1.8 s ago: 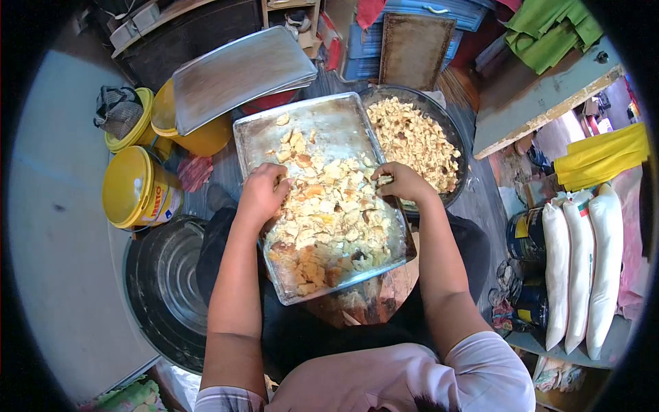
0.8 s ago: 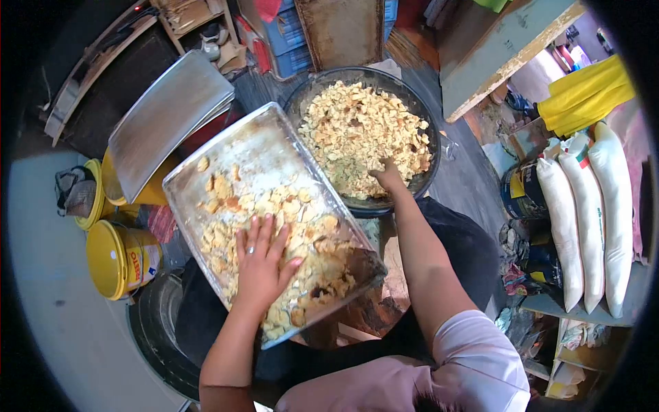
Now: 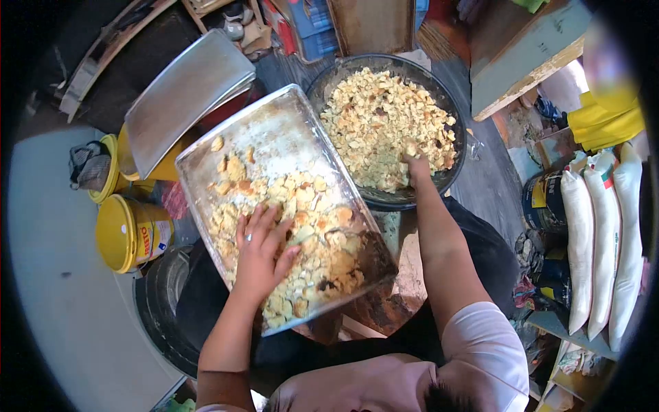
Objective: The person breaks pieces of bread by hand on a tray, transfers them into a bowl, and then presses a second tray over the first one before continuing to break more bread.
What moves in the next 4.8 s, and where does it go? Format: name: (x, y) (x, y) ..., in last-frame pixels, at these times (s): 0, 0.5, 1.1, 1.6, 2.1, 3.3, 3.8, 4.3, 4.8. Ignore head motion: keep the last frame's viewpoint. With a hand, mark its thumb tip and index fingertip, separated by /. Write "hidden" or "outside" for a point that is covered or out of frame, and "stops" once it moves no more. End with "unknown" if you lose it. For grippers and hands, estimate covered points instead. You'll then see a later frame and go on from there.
handful of bread pieces: (410, 152) (269, 136) (280, 158) (254, 151) (228, 191) hidden hidden hidden hidden
handful of bread pieces: hidden hidden hidden hidden hidden (369, 180) (308, 132) (199, 198) (238, 273)
left hand: (294, 247)/(287, 220) (219, 206)/(209, 189) (250, 208)/(239, 186) (237, 205)/(227, 188) (211, 207)/(206, 195) (277, 244)/(268, 214) (161, 209)/(179, 192) (169, 208)/(187, 181) (175, 210)/(191, 183)
right hand: (403, 154)/(411, 147) (276, 149)/(269, 117) (285, 164)/(284, 141) (257, 155)/(246, 137) (236, 184)/(225, 182) (368, 185)/(369, 175) (293, 124)/(285, 109) (204, 204)/(189, 190) (245, 268)/(240, 268)

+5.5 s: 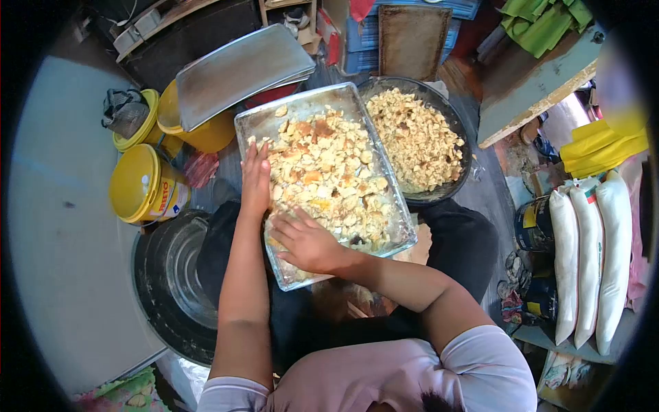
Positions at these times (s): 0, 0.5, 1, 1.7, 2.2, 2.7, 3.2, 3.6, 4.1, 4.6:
handful of bread pieces: hidden hidden hidden hidden hidden hidden (387, 175) (417, 130) (255, 123) (307, 101)
left hand: (265, 158)/(265, 141) (281, 184)/(268, 164) (269, 178)/(260, 162) (279, 190)/(264, 171) (315, 230)/(301, 200) (345, 218)/(332, 187) (318, 188)/(299, 167) (254, 132)/(250, 120) (232, 118)/(240, 110) (272, 127)/(267, 111)
right hand: (281, 256)/(272, 227) (289, 278)/(285, 243) (292, 290)/(284, 256) (304, 270)/(294, 241) (325, 254)/(318, 224) (401, 184)/(412, 179) (380, 184)/(385, 173) (411, 121)/(411, 115) (262, 127)/(251, 111) (306, 109)/(305, 98)

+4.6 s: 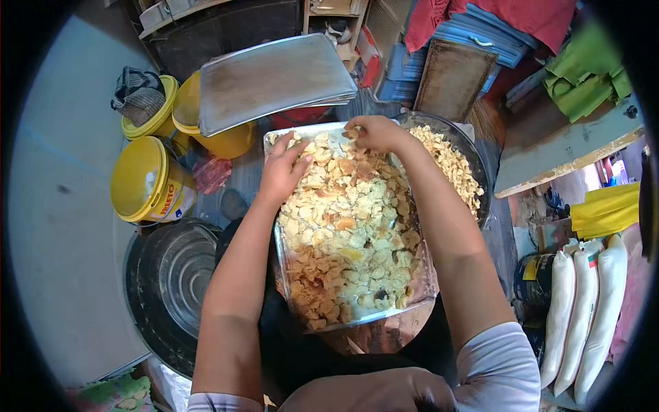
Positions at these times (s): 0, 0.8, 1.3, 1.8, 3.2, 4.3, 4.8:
handful of bread pieces: hidden hidden hidden hidden (402, 207) (364, 127) (418, 160)
left hand: (309, 158)/(305, 137) (311, 159)/(291, 129) (318, 161)/(306, 129) (365, 224)/(364, 191) (342, 213)/(340, 181) (346, 151)/(342, 125) (371, 139)/(371, 126)
right hand: (351, 145)/(349, 130) (351, 130)/(347, 117) (436, 174)/(437, 172) (384, 214)/(392, 206) (401, 196)/(418, 192) (366, 136)/(356, 122) (410, 174)/(403, 158)

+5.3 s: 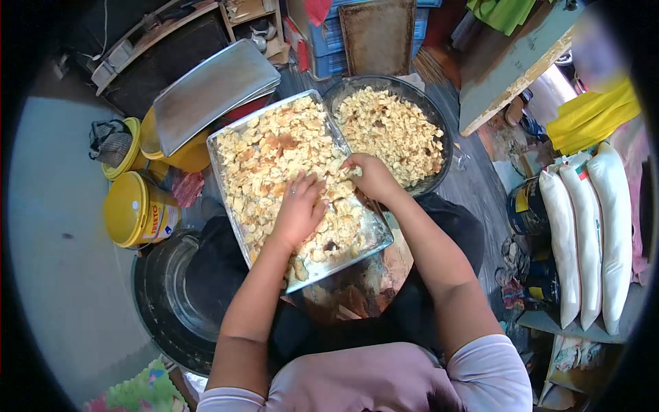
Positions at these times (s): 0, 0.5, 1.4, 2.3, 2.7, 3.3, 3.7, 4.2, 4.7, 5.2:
handful of bread pieces: (351, 171) (365, 226) hidden hidden hidden hidden hidden hidden hidden hidden
left hand: (325, 199)/(321, 180) (346, 188)/(344, 169) (356, 258)/(338, 222) (281, 139)/(284, 133) (311, 262)/(307, 256) (312, 270)/(312, 264) (284, 226)/(283, 218) (262, 126)/(262, 113) (262, 127)/(251, 111) (291, 170)/(281, 144)
right hand: (352, 177)/(346, 166) (361, 230)/(359, 206) (346, 219)/(356, 182) (340, 180)/(340, 160) (341, 183)/(340, 164) (341, 188)/(348, 162) (333, 189)/(334, 169) (332, 185)/(331, 165) (339, 171)/(343, 150) (324, 184)/(334, 155)

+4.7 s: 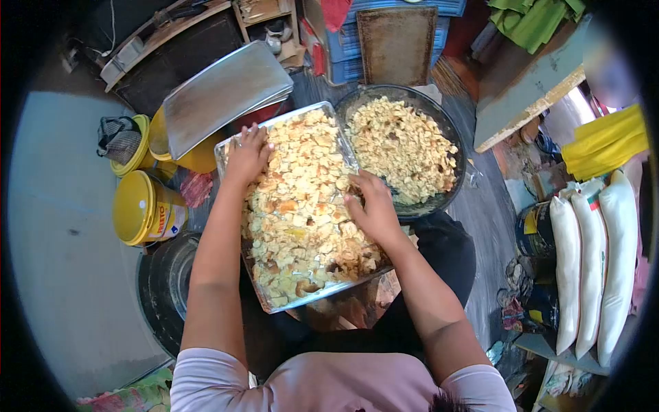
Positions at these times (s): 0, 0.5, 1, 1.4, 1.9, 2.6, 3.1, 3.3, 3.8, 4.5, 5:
piece of bread: hidden hidden hidden hidden (386, 137) (277, 133) (283, 182) (298, 203) (312, 260) hidden hidden
left hand: (271, 141)/(260, 122) (299, 187)/(290, 159) (266, 210)/(257, 186) (268, 203)/(259, 181) (243, 200)/(239, 184) (256, 186)/(251, 174) (277, 187)/(282, 181) (291, 203)/(293, 204) (302, 267)/(298, 260) (292, 269)/(283, 248) (265, 194)/(256, 169)
right hand: (348, 196)/(353, 172) (331, 205)/(344, 175) (390, 180)/(396, 177) (361, 194)/(365, 185) (382, 136)/(381, 134) (271, 134)/(274, 129) (283, 186)/(279, 171) (298, 210)/(300, 199) (318, 262)/(310, 251) (334, 177)/(329, 163) (343, 142)/(343, 138)

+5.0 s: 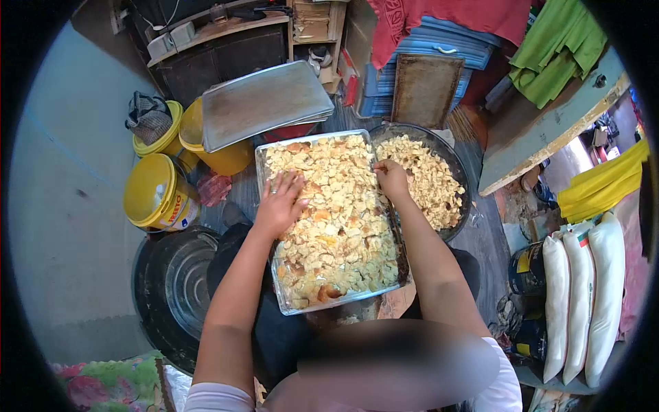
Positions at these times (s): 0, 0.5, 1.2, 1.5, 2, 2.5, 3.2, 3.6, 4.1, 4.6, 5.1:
empty metal baking tray: (266, 103) (266, 103) (266, 103) (266, 103) (266, 103) (266, 103) (264, 97) (248, 95) (284, 161) (325, 211) (328, 213)
left hand: (306, 200)/(300, 176) (310, 191)/(300, 168) (307, 192)/(297, 171) (306, 191)/(296, 172) (283, 178)/(274, 168) (163, 170)/(173, 165) (202, 124)/(207, 125) (229, 118)/(221, 115) (208, 283)/(250, 247) (266, 251)/(264, 242) (272, 249)/(267, 236)
right hand: (376, 168)/(376, 165) (375, 168)/(377, 165) (365, 170)/(368, 161) (331, 170)/(333, 159) (300, 149)/(301, 144) (219, 220)/(219, 203) (287, 195)/(278, 195) (347, 188)/(332, 185) (380, 190)/(366, 166) (393, 219)/(388, 211) (396, 220)/(397, 212)

